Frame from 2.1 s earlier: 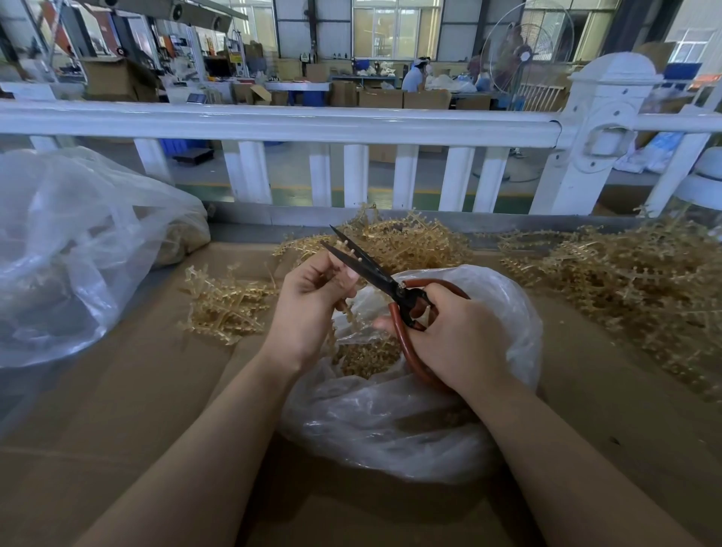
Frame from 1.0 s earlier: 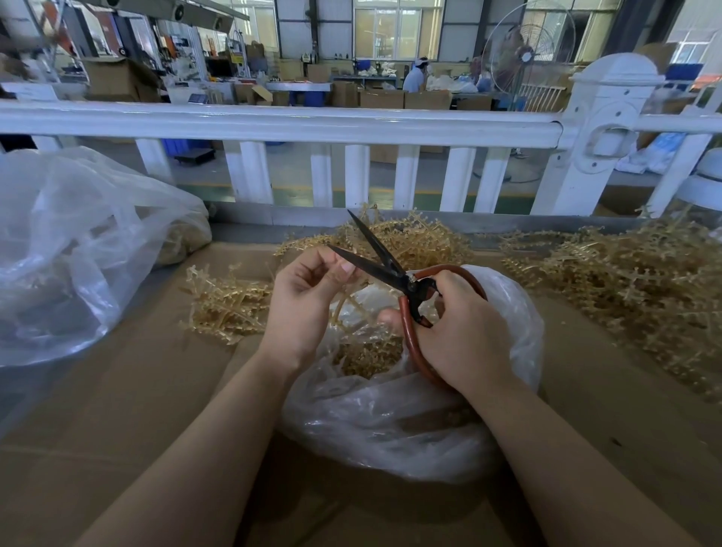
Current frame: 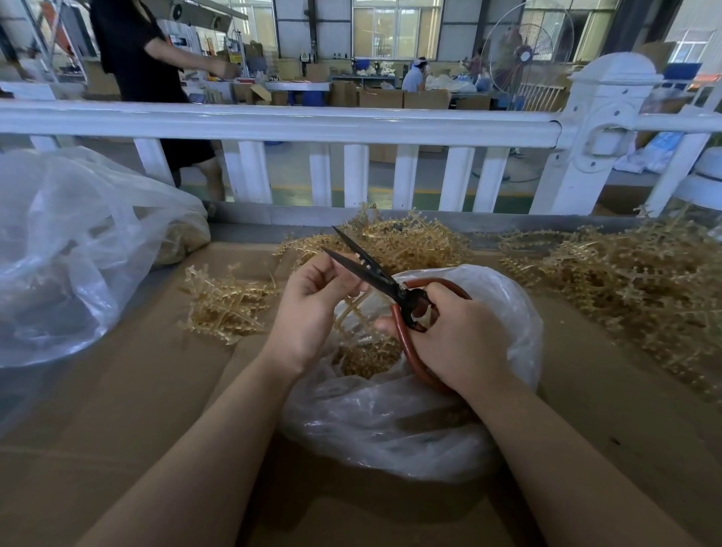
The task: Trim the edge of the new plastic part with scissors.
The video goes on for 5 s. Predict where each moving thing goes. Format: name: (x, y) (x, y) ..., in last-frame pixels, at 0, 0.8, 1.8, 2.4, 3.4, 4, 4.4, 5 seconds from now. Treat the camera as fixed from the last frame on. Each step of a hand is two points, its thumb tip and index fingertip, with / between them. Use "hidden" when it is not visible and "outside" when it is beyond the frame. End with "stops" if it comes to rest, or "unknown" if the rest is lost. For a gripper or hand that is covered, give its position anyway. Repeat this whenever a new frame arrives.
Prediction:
red-handled scissors: (404, 298) (404, 294) (405, 297) (404, 296) (456, 261) (446, 264) (411, 286) (398, 296)
gold plastic sprig: (353, 305) (355, 306) (358, 308) (358, 306) (401, 302) (395, 295) (357, 247) (337, 238)
left hand: (358, 276)/(365, 272) (353, 279)/(365, 272) (352, 283)/(364, 285) (357, 279)/(364, 287) (386, 311)/(382, 306) (391, 315)/(368, 301) (367, 287)/(345, 277) (352, 279)/(342, 269)
right hand: (379, 315)/(408, 309) (376, 317)/(410, 305) (379, 313)/(412, 307) (380, 311)/(406, 306) (420, 282)/(419, 282) (412, 283)/(412, 287) (381, 303)/(402, 304) (373, 317)/(407, 304)

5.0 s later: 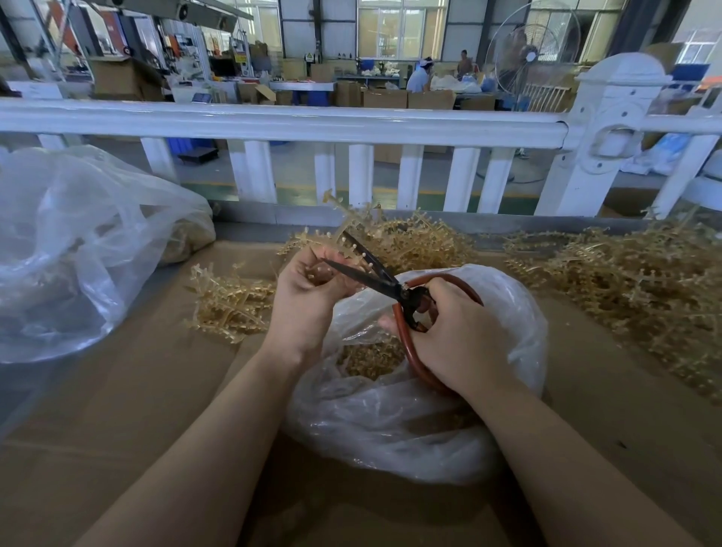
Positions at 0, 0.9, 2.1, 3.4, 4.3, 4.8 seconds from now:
gold plastic sprig: (344, 237) (346, 235) (366, 244) (358, 288) (362, 293) (359, 297)
left hand: (358, 278)/(349, 268) (365, 276)/(349, 265) (359, 275)/(370, 280) (362, 278)/(370, 269) (353, 273)/(353, 273) (353, 268)/(354, 270)
right hand: (380, 316)/(413, 304) (387, 312)/(412, 307) (387, 308)/(417, 307) (381, 311)/(422, 305) (383, 310)/(431, 315) (387, 310)/(421, 307)

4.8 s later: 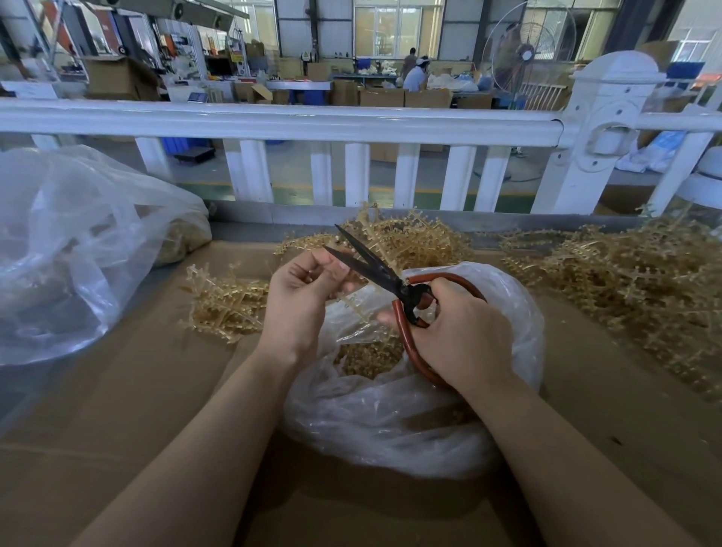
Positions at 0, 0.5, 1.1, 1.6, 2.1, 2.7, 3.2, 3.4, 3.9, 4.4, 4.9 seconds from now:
red-handled scissors: (406, 292) (404, 292) (404, 293) (406, 295) (406, 295) (407, 295) (406, 294) (407, 295) (406, 293) (419, 279) (421, 273)
gold plastic sprig: (354, 297) (365, 292) (368, 290) (372, 288) (370, 288) (371, 288) (371, 288) (372, 288) (370, 287) (376, 288) (384, 289)
left hand: (349, 267)/(350, 270) (354, 276)/(363, 280) (360, 275)/(363, 283) (367, 277)/(367, 283) (353, 267)/(359, 267) (352, 267)/(359, 270) (352, 266)/(360, 266) (352, 266)/(357, 267) (353, 265)/(359, 265) (348, 265)/(351, 271) (363, 262)/(361, 261)
right hand: (383, 309)/(417, 306) (377, 307)/(421, 308) (380, 309)/(417, 310) (382, 310)/(411, 306) (379, 313)/(408, 306) (380, 315)/(404, 297) (379, 314)/(406, 303) (380, 314)/(407, 305) (378, 313)/(407, 305) (389, 294)/(403, 313) (395, 299)/(397, 300)

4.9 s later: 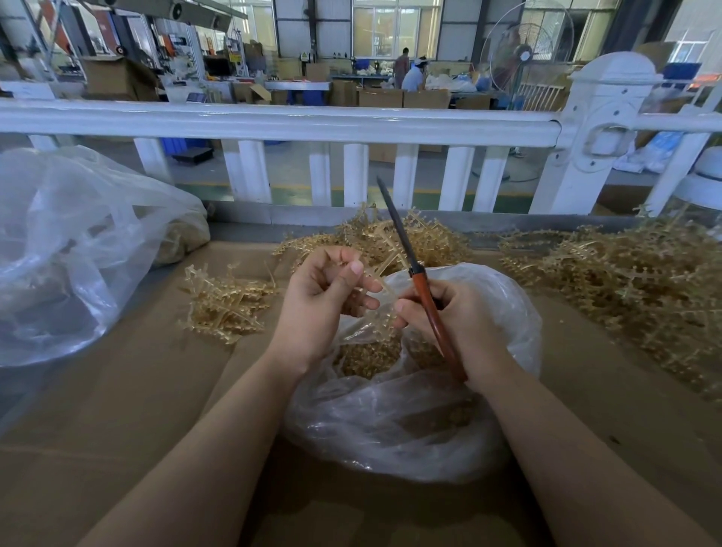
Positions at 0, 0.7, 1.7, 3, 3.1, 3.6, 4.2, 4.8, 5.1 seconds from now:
red-handled scissors: (419, 274) (445, 260) (401, 292) (399, 297) (399, 297) (401, 295) (402, 294) (404, 287) (409, 282)
gold plastic sprig: (381, 290) (386, 277) (351, 257) (337, 246) (338, 245) (345, 248) (352, 255) (383, 293) (385, 295)
left hand: (360, 263)/(359, 262) (402, 307)/(404, 306) (347, 269)/(357, 273) (347, 268)/(359, 267) (348, 269)/(359, 268) (353, 273)/(367, 272) (356, 279)/(370, 279) (387, 301)/(387, 304) (384, 304)/(389, 301)
right hand: (392, 300)/(395, 301) (411, 283)/(410, 283) (374, 316)/(403, 298) (372, 317)/(393, 296) (371, 318)/(395, 296) (373, 316)/(403, 310) (374, 312)/(417, 318) (383, 302)/(389, 301) (387, 301)/(392, 302)

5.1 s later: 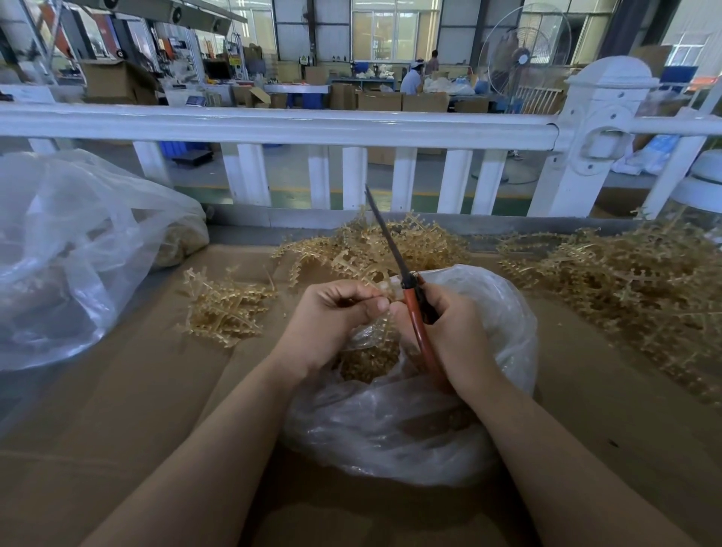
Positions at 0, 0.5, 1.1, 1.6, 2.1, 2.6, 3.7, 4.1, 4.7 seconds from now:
red-handled scissors: (410, 284) (418, 282) (401, 293) stops
gold plastic sprig: (386, 298) (381, 296) (361, 279) (356, 277) (364, 285) stops
left hand: (385, 307)/(390, 304) (378, 286)/(380, 297) (349, 271)/(361, 278) (349, 267)/(360, 281) (349, 268)/(360, 275) (349, 267)/(359, 275) (353, 272)/(350, 276) (348, 281)/(353, 273) (356, 279)/(355, 282)
right hand: (387, 304)/(392, 305) (398, 301)/(403, 303) (376, 313)/(408, 300) (370, 313)/(412, 309) (374, 314)/(414, 314) (376, 308)/(417, 314) (375, 311)/(403, 297) (371, 313)/(409, 308) (372, 313)/(407, 305)

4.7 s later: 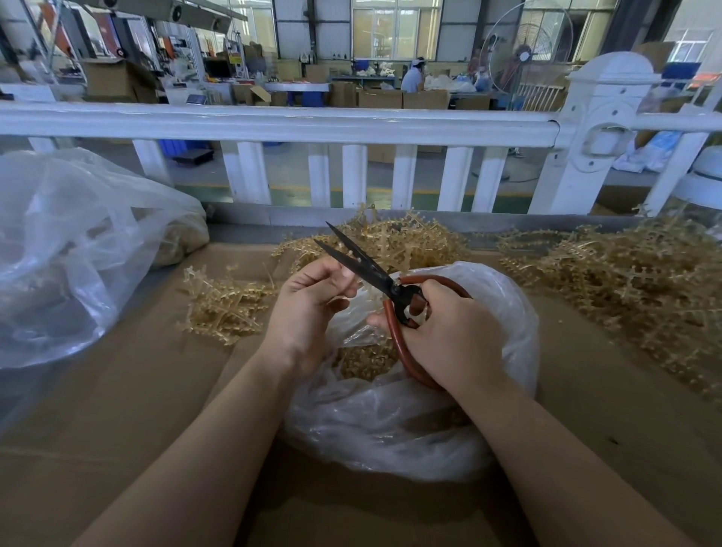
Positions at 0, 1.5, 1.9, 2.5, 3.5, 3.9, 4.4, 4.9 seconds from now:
red-handled scissors: (397, 292) (399, 294) (398, 295) (399, 298) (431, 269) (445, 260) stops
gold plastic sprig: (365, 284) (373, 284) (372, 284) (370, 288) (372, 274) (380, 276) (394, 284) (392, 285)
left hand: (355, 277)/(353, 280) (345, 267)/(349, 268) (342, 266)/(346, 270) (346, 276)/(356, 273) (320, 259)/(329, 262) (331, 262)/(338, 264) (331, 273)/(350, 256) (358, 278)/(353, 257)
right hand: (371, 311)/(406, 303) (374, 315)/(404, 306) (374, 314)/(404, 309) (371, 320)/(405, 310) (405, 282)/(412, 303) (413, 279)/(416, 297) stops

